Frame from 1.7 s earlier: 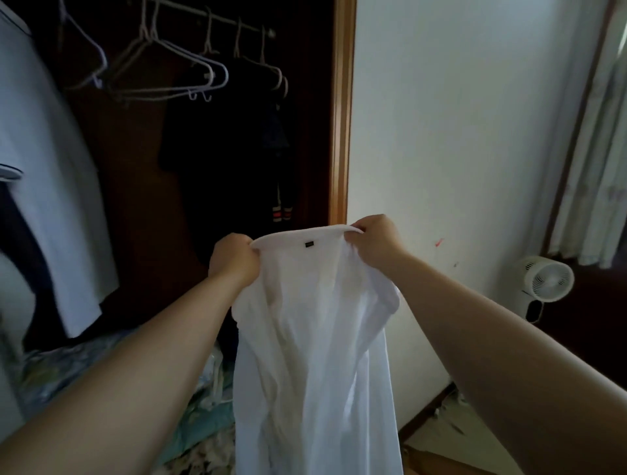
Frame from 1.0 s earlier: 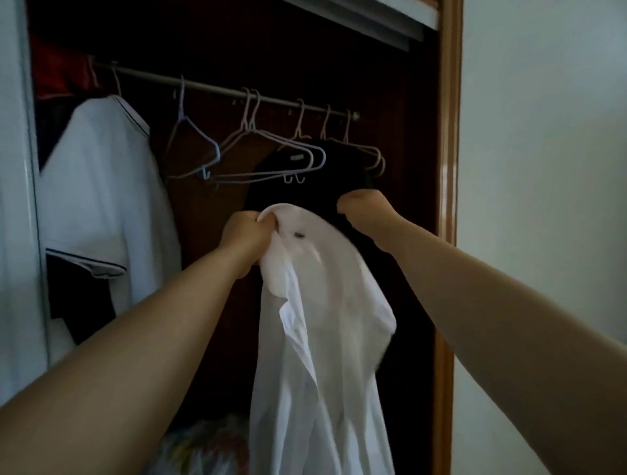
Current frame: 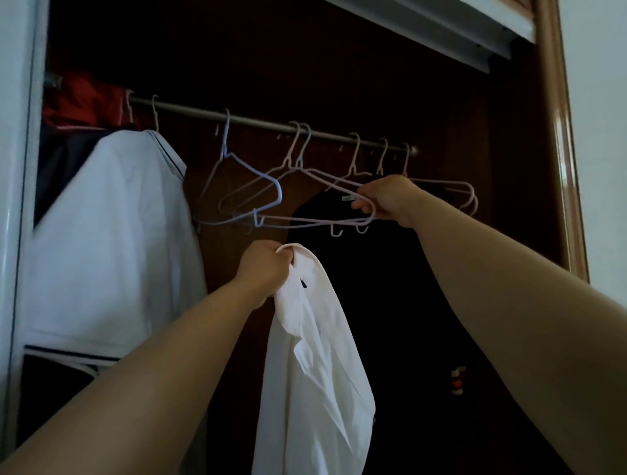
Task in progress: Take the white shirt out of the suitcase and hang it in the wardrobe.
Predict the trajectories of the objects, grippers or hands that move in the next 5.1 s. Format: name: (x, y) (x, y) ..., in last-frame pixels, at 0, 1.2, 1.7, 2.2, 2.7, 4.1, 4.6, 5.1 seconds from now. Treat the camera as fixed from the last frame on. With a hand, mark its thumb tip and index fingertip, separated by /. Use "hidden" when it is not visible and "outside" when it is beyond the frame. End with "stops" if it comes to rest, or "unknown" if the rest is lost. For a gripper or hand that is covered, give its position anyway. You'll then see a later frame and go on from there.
white long-sleeved shirt: (313, 367) (322, 373) (360, 456) outside outside outside outside outside
light blue hanger: (310, 198) (320, 189) (386, 281) (378, 317) (426, 357) (411, 372) (389, 327) (365, 333)
left hand: (286, 249)/(290, 267) (295, 257)/(302, 268) (341, 326)/(341, 330) (355, 338)/(369, 344) (411, 410)/(414, 411) (385, 323)/(380, 320) (362, 294)/(354, 297) (333, 287)/(332, 282)
right hand: (363, 193)/(357, 202) (370, 173)/(369, 174) (457, 265)/(460, 274) (492, 348)/(495, 370) (465, 321)/(458, 351) (442, 349)/(458, 345) (439, 428)/(435, 419) (431, 415)/(429, 417)

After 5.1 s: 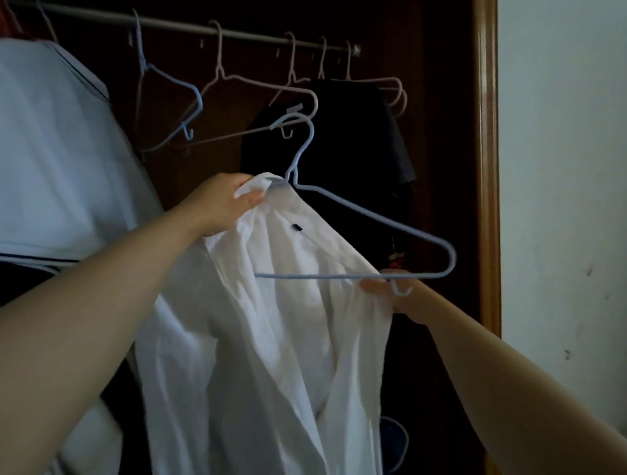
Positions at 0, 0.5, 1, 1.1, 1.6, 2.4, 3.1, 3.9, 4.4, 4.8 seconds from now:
white long-sleeved shirt: (274, 333) (290, 339) (330, 333) (335, 330) (384, 321) (360, 231) (302, 197) (293, 220) (297, 222) (296, 226)
light blue hanger: (304, 227) (293, 248) (312, 224) (312, 222) (349, 212) (327, 129) (271, 101) (266, 108) stops
left hand: (266, 187)/(268, 185) (249, 201)/(248, 199) (281, 201)/(279, 205) (281, 198)/(278, 202) (272, 226)/(275, 229) (303, 184)/(307, 191) (252, 154)/(246, 153) (270, 233)/(273, 236) (277, 239)/(277, 240) (286, 239)/(285, 235)
right hand: (363, 284)/(362, 286) (370, 230)/(371, 231) (381, 210)/(386, 197) (381, 204)/(379, 216) (409, 185)/(395, 194) (376, 96)/(368, 98) (308, 64)/(304, 66) (304, 205)/(304, 184) (303, 220)/(299, 216) (300, 222)/(298, 222)

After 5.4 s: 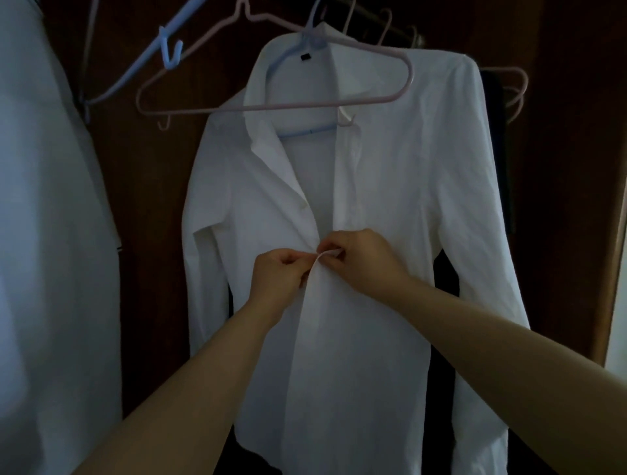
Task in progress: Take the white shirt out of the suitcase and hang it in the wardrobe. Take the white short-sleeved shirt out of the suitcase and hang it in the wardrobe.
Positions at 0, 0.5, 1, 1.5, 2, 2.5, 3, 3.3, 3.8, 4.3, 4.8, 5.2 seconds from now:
white long-sleeved shirt: (338, 264) (331, 268) (334, 270) (331, 277) (325, 274) (325, 263) (403, 437) stops
left hand: (317, 255)/(317, 262) (306, 253)/(308, 255) (295, 250)/(298, 254) (289, 251)/(294, 255) (295, 267)/(298, 262) (294, 332)/(301, 334) (316, 419)/(310, 415) outside outside outside unknown
right hand: (321, 254)/(319, 249) (304, 255)/(302, 249) (300, 257)/(301, 243) (301, 255)/(301, 252) (293, 245)/(295, 246) (320, 309)/(296, 282) (387, 421)/(362, 399) outside unknown

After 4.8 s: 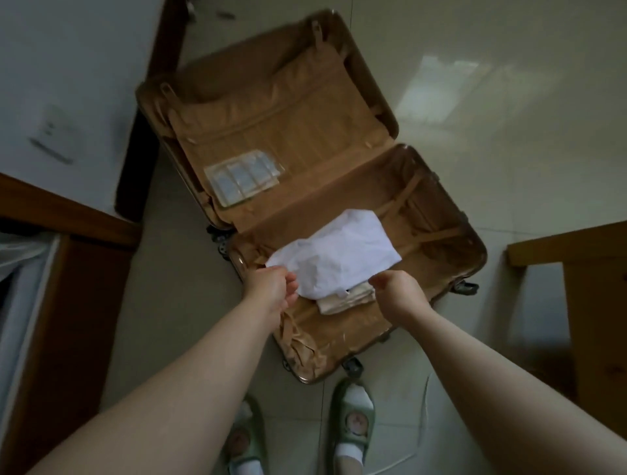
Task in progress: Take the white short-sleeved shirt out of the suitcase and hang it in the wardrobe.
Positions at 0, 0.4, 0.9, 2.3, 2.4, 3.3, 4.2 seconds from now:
left hand: (284, 272)/(291, 270) (308, 288)/(300, 289) (319, 260)/(318, 257) unknown
right hand: (385, 290)/(370, 278) (356, 291)/(347, 274) (338, 281)/(341, 261) unknown

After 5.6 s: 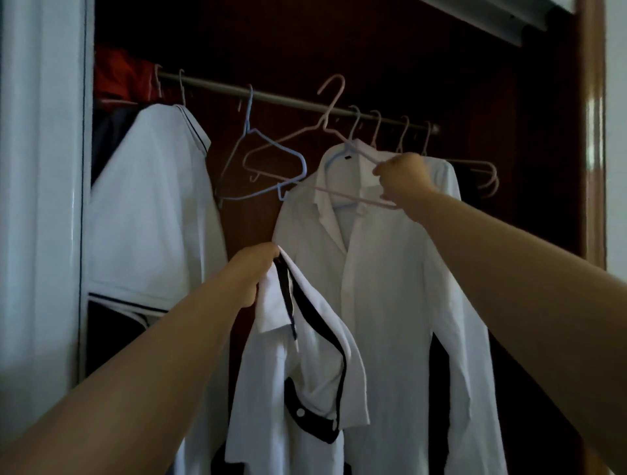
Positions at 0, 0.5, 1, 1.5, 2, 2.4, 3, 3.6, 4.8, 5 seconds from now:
pink hanger: (323, 160) (361, 300) (426, 370) (487, 417) (445, 429) (445, 419) (430, 354) (362, 344) (383, 351) (394, 360)
right hand: (380, 169)/(376, 173) (456, 322)/(453, 332) (466, 348)/(457, 351) (516, 351)/(529, 401) (448, 360)/(464, 408) (461, 352)/(472, 383) (439, 451)/(458, 420) (495, 408)/(488, 412) (467, 355)/(472, 367) (443, 345)/(462, 365)

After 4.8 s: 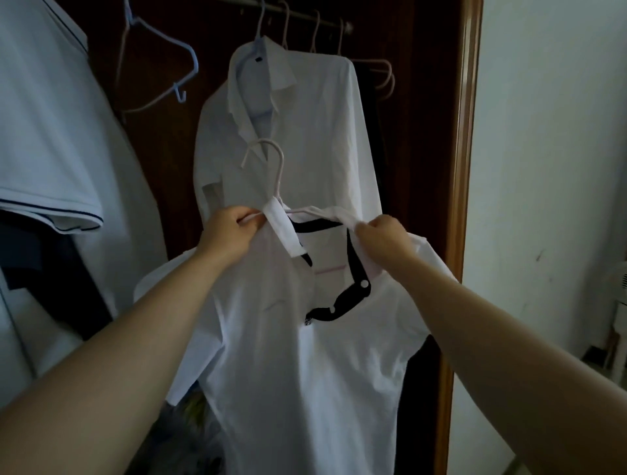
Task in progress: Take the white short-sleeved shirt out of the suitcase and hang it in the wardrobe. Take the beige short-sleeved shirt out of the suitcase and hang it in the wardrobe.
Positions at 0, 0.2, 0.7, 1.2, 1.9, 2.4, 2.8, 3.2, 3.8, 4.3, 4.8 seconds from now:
white polo shirt with black trim: (299, 343) (296, 344) (312, 346) (310, 337) (300, 275) (282, 188) (269, 181) (275, 192) (253, 202) (253, 202) hidden
pink hanger: (289, 230) (297, 235) (295, 232) (302, 226) (273, 151) (233, 34) (212, 40) (203, 51) (214, 44) hidden hidden
left hand: (265, 211)/(265, 215) (275, 216)/(277, 218) (269, 213)/(272, 212) (252, 217)/(254, 213) (217, 157)/(225, 167) (256, 175)/(238, 165) (249, 176)/(232, 173) (251, 181)/(231, 176) (293, 188)/(282, 185) (473, 288)/(481, 282) outside
right hand: (358, 228)/(363, 238) (340, 223)/(354, 235) (348, 206)/(357, 238) (358, 197)/(369, 219) (351, 140)/(359, 154) (318, 33)/(319, 33) (280, 29)/(284, 28) (279, 31)/(281, 26) (335, 110)/(348, 117) (559, 267)/(559, 278) outside

